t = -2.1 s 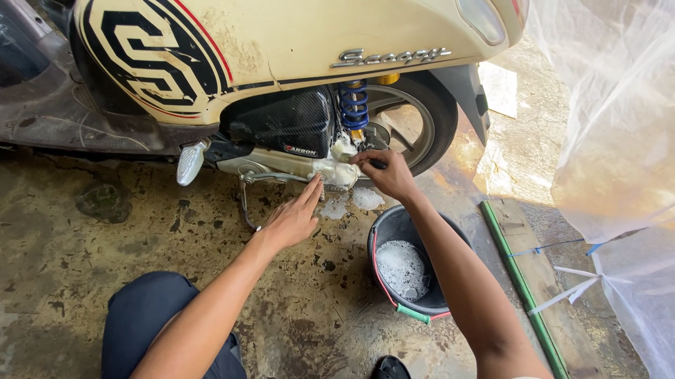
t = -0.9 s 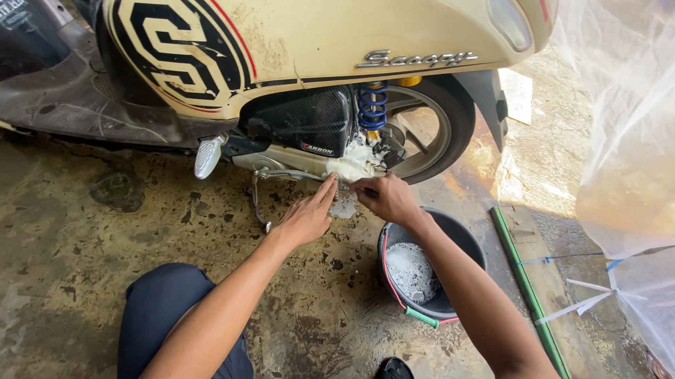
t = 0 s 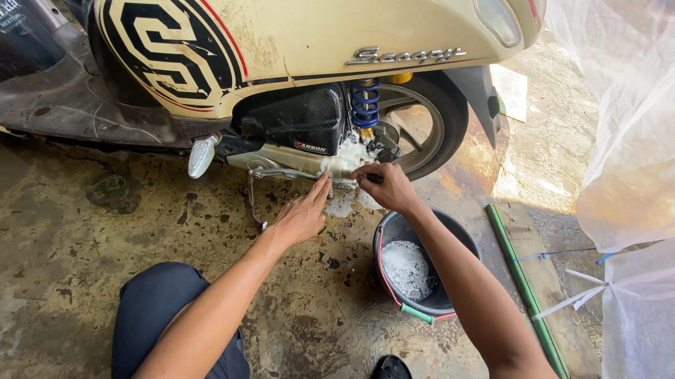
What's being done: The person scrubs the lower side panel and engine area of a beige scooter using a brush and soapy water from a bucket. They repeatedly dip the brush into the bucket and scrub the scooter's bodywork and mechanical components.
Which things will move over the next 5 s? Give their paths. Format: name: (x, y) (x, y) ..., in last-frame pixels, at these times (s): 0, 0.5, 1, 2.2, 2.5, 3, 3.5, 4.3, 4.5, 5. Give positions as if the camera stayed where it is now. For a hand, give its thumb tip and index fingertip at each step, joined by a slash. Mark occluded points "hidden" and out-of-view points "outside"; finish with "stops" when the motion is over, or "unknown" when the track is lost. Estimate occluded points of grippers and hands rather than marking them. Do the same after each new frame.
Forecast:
small black-handled paintbrush: (360, 175) (376, 162) (386, 156) (373, 157) (369, 159) (369, 159) (369, 162) (372, 164) (392, 167) (422, 264)
left hand: (321, 215)/(330, 180) (321, 217)/(330, 182) (320, 217)/(329, 181) (320, 217)/(329, 181) (320, 216)/(330, 180) (321, 215)/(330, 180) (321, 216)/(330, 181) (322, 214)/(329, 179) (348, 220)/(346, 180) (388, 248)/(391, 234)
right hand: (360, 182)/(356, 178) (377, 169)/(370, 164) (383, 160)/(377, 154) (372, 166)/(367, 160) (369, 169)/(362, 165) (369, 169)/(363, 163) (368, 171)/(363, 166) (374, 170)/(369, 166) (391, 171)/(388, 168) (416, 271)/(416, 267)

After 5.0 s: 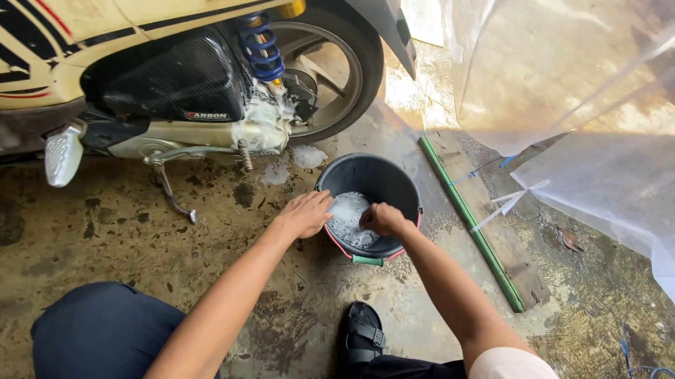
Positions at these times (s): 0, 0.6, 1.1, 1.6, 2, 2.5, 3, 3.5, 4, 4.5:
small black-handled paintbrush: (366, 220) (361, 172) (392, 72) (334, 56) (322, 78) (304, 82) (297, 85) (300, 80) (287, 85) (284, 89)
left hand: (328, 213)/(329, 198) (322, 192)/(325, 164) (265, 159)/(278, 113) (237, 139)/(234, 83) (236, 123)/(222, 62) (237, 129)/(219, 65) stops
right hand: (361, 228)/(361, 224) (358, 171)/(356, 168) (389, 80)/(378, 67) (335, 46)/(337, 40) (319, 74)/(323, 70) (298, 86)/(293, 76) (294, 88)/(289, 76) (294, 80)/(291, 72) (283, 91)/(275, 80) (280, 92)/(277, 79)

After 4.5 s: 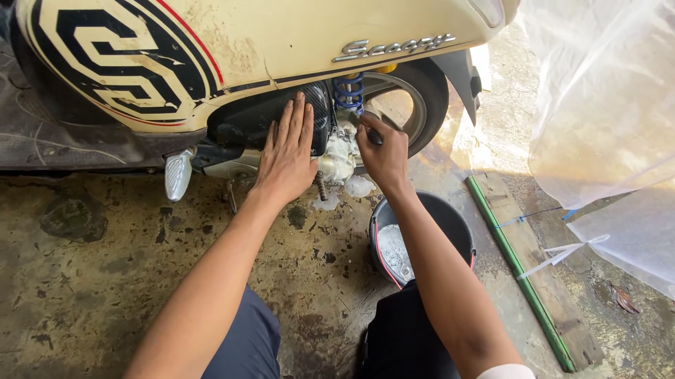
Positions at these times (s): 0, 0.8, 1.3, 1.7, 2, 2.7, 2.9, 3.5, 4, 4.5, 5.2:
small black-handled paintbrush: (364, 127) (382, 87) (377, 88) (391, 90) (374, 102) (357, 127) (362, 126) (353, 136) (348, 134) (359, 117) (373, 112)
right hand: (360, 129)/(359, 118) (375, 90)/(376, 92) (373, 95)/(374, 89) (388, 92)/(387, 95) (373, 109)/(370, 104) (355, 134)/(347, 126) (362, 135)/(352, 125) (348, 143)/(343, 140) (346, 140)/(341, 135) (357, 125)/(349, 114) (367, 116)/(365, 108)

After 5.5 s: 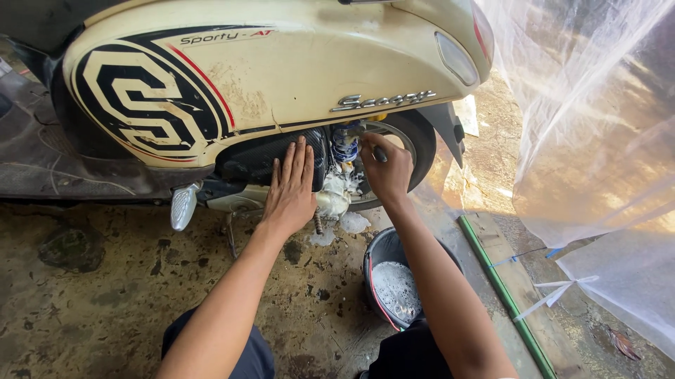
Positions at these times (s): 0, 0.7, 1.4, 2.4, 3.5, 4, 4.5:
small black-handled paintbrush: (368, 142) (376, 147) (352, 148) (342, 152) (383, 143) (379, 135) (378, 128)
right hand: (365, 147)/(362, 137) (371, 146)/(364, 138) (350, 157)/(344, 151) (337, 158)/(334, 151) (373, 146)/(368, 140) (372, 140)/(367, 132) (374, 122)/(373, 135)

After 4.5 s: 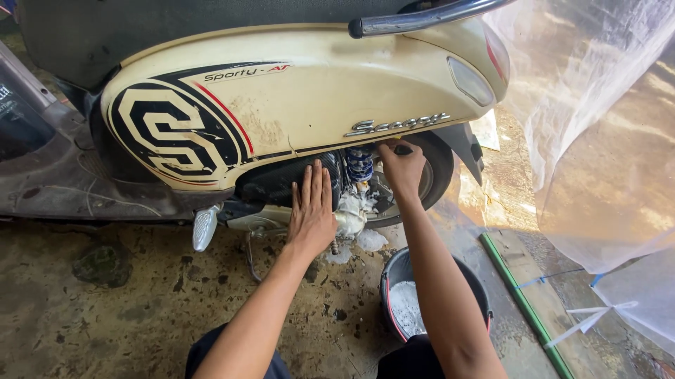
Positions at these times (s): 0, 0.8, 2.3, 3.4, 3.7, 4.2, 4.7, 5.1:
small black-handled paintbrush: (389, 148) (384, 150) (397, 157) (399, 156) (385, 166) (407, 158) (366, 176) (353, 176)
right hand: (385, 143)/(384, 156) (378, 149)/(379, 161) (391, 157)/(385, 150) (392, 155)/(388, 143) (378, 168)/(372, 162) (395, 154)/(388, 146) (360, 176)/(351, 168) (349, 170)/(343, 160)

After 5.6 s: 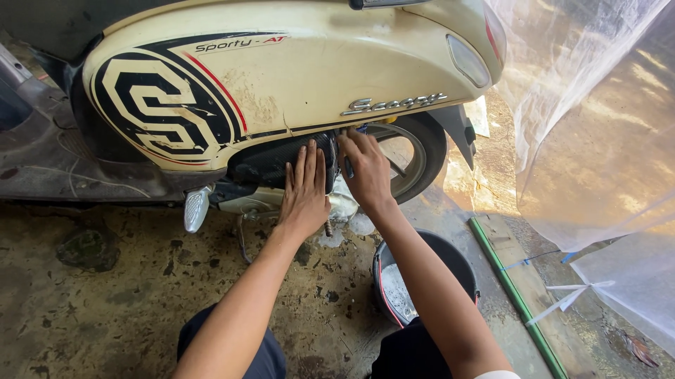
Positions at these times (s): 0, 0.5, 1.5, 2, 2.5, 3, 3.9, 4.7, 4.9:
small black-handled paintbrush: (346, 156) (405, 144) (415, 261) (458, 213) (431, 180) (365, 147) (356, 149) stops
left hand: (323, 196)/(321, 152) (332, 193)/(333, 151) (382, 251)/(384, 245) (391, 248)/(395, 232) (360, 219)/(378, 190) (305, 184)/(301, 139) (311, 189)/(300, 142) stops
right hand: (342, 147)/(338, 139) (408, 146)/(399, 136) (414, 259)/(415, 257) (455, 211)/(456, 206) (417, 183)/(419, 174) (358, 142)/(353, 130) (350, 141)/(346, 134) (352, 145)/(346, 138) (354, 144)/(346, 134)

